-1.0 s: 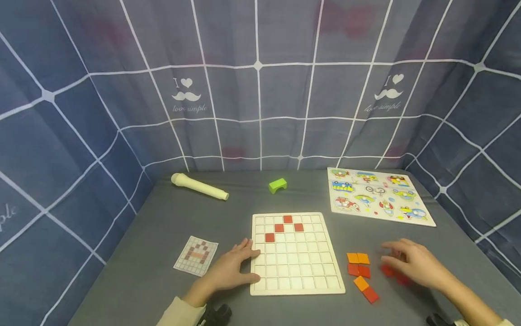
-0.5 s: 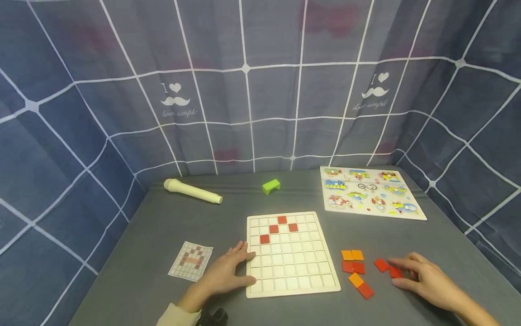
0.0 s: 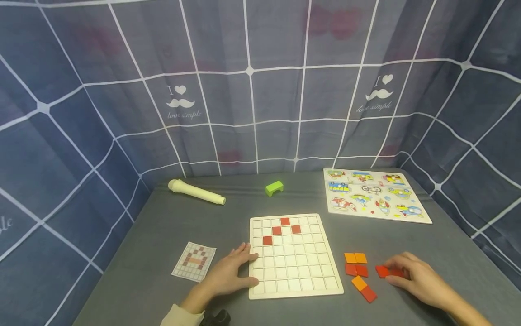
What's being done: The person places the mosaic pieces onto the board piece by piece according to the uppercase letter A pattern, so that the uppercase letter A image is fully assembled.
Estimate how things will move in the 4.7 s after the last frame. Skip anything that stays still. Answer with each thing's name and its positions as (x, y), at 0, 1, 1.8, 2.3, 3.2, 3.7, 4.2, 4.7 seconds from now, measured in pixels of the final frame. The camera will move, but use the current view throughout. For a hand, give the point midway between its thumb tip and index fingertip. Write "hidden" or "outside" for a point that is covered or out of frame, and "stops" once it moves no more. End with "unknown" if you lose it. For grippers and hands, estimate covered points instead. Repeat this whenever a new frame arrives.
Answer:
red square mosaic tile: (396, 272) (385, 257) (341, 240) (276, 250) (268, 249) stops
right hand: (386, 279) (383, 260) (339, 245) (278, 256) (268, 252) (268, 253) (267, 254) (277, 252)

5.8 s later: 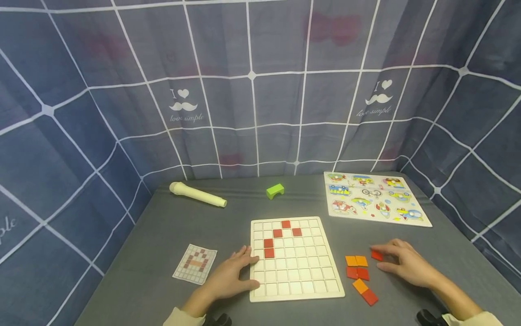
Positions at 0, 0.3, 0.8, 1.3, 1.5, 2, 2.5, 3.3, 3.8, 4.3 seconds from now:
red square mosaic tile: (377, 254) (376, 254) (379, 256) (378, 254) (376, 254) (376, 250) (360, 245) (286, 257) (271, 263) (269, 264)
right hand: (374, 262) (374, 261) (378, 263) (380, 262) (380, 261) (379, 256) (361, 252) (287, 263) (271, 268) (271, 269)

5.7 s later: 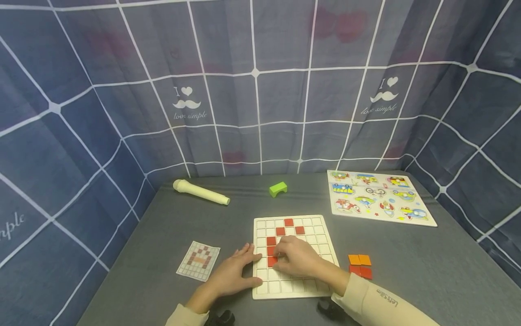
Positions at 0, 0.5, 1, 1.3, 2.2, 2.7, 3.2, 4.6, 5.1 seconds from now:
right hand: (272, 266) (272, 267) (282, 263) (313, 259) (368, 268) (364, 279) (365, 278) (371, 281) (372, 279)

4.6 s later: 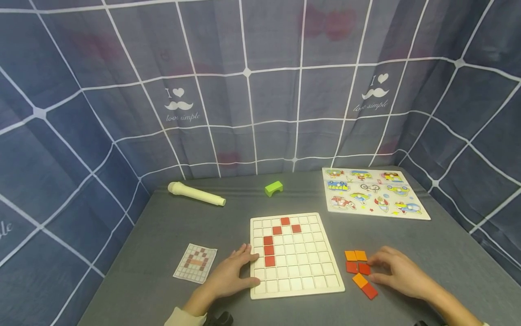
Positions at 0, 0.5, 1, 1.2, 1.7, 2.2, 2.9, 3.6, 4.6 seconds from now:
red square mosaic tile: (365, 269) (366, 267) (352, 249) (335, 244) (310, 237) stops
right hand: (367, 276) (368, 274) (356, 256) (339, 249) (313, 242) (310, 239) (310, 239) (309, 239) (359, 260)

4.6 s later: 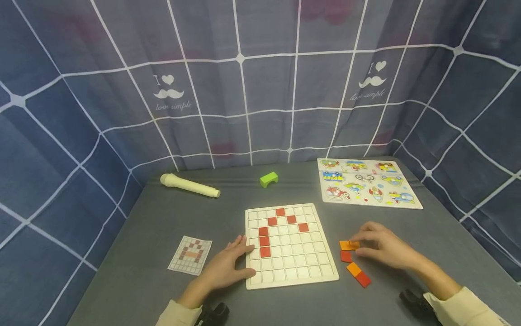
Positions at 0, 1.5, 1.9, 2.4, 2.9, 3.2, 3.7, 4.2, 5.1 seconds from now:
red square mosaic tile: (346, 256) (350, 251) (342, 246) (319, 241) (310, 239) (308, 236) stops
right hand: (353, 250) (352, 258) (343, 252) (321, 246) (312, 243) (311, 241) stops

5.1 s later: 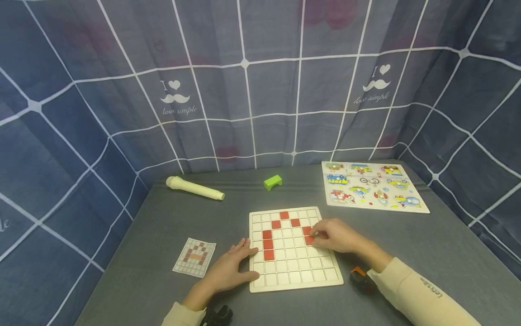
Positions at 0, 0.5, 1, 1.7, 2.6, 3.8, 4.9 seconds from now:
red square mosaic tile: (367, 285) (367, 285) (367, 285) (367, 285) (363, 277) (364, 263) (359, 268)
right hand: (311, 243) (311, 243) (325, 238) (368, 259) (361, 280) (366, 271) (356, 276)

